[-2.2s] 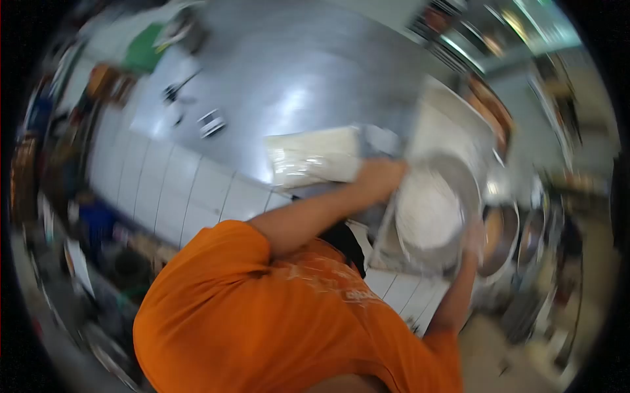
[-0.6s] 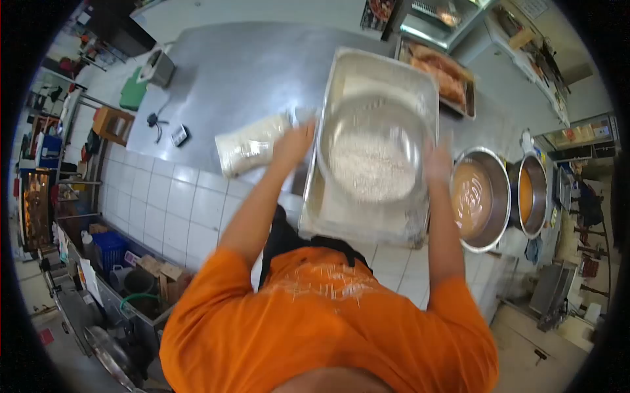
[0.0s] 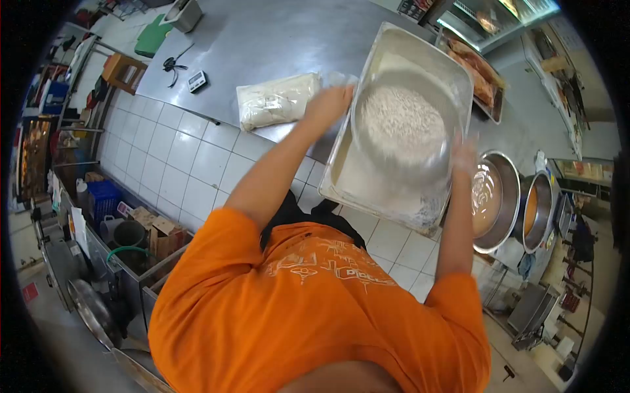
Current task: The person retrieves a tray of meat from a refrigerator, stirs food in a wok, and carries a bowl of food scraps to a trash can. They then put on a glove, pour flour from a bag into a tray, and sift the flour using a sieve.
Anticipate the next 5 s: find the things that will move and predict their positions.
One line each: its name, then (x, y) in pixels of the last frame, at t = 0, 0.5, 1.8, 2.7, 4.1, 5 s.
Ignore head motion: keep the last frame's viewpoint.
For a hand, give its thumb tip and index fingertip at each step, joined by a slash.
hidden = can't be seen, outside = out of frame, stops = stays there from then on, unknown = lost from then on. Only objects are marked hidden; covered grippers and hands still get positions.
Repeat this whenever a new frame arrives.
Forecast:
round metal sieve: (406, 130) (400, 152) (440, 110) (458, 133) (412, 99) outside
green trash can lid: (153, 36) (153, 36) (153, 36) (153, 36) (153, 36) (131, 19)
left hand: (351, 88)/(344, 100) (350, 96)/(347, 106) (200, 202)/(205, 205) (132, 149)/(136, 151) (139, 130)/(143, 132) (123, 33)/(129, 36)
right hand: (457, 133)/(477, 135) (456, 141)/(473, 143) (471, 154)/(470, 156) (443, 167)/(444, 165) (371, 135)/(386, 131) (137, 3)/(144, 0)

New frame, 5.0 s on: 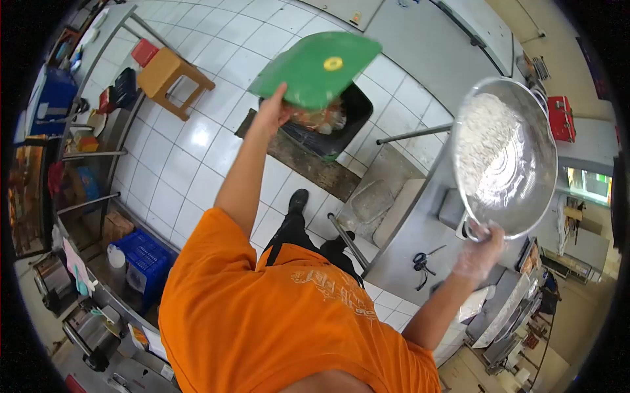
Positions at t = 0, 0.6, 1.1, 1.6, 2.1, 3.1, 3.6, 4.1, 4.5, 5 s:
round metal sieve: (505, 159) (316, 85) (326, 80) (363, 92) (400, 220) (354, 347) (421, 301) hidden hidden hidden
clear plastic bag of flour: (475, 303) (475, 303) (475, 303) (475, 303) (475, 303) (475, 303) (475, 303) (472, 306) (474, 351) (493, 356)
green trash can lid: (317, 67) (273, 31) (272, 28) (283, 28) (326, 56) (363, 154) stops
left hand: (285, 86)/(290, 97) (235, 51)/(242, 70) (234, 52)/(242, 66) (235, 55)/(249, 72) (277, 78)/(280, 96) (370, 345)/(366, 344) (483, 305)/(480, 298) (489, 305)/(489, 294) (485, 350)/(485, 345) (506, 359)/(504, 354)
right hand: (494, 230)/(494, 223) (365, 110)/(342, 89) (371, 113)/(356, 90) (377, 127)/(395, 112) (397, 269)/(394, 266) (341, 350)/(339, 344) (415, 311)/(412, 308) (419, 347)/(413, 344) (473, 365)/(479, 355) (489, 365)/(495, 363)

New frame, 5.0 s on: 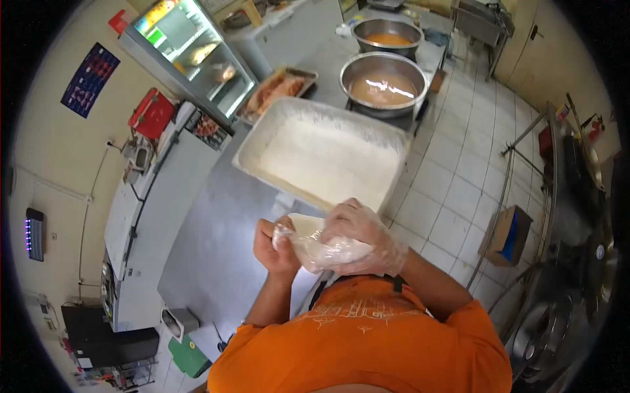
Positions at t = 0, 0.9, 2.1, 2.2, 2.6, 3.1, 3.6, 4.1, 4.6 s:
clear plastic bag of flour: (320, 244) (315, 180) (320, 175) (309, 160) (302, 144) (320, 149) (313, 190) (299, 167) (312, 169)
long kitchen knife: hidden hidden (321, 86) (321, 84) (366, 104) (339, 118) (333, 112) (336, 105) hidden
left hand: (282, 236)/(281, 238) (265, 174)/(278, 182) (272, 164)/(281, 169) (268, 148)/(276, 158) (288, 117)/(283, 128) (315, 119)/(307, 128) (288, 136)/(280, 148) (321, 175)/(300, 169) (268, 323)/(254, 325)
right hand: (332, 264)/(331, 240) (306, 95)/(318, 109) (324, 94)/(324, 98) (326, 85)/(328, 90) (404, 99)/(409, 96) (351, 118)/(358, 115) (351, 103)/(359, 102) (337, 113)/(342, 115) (335, 109)/(335, 108)

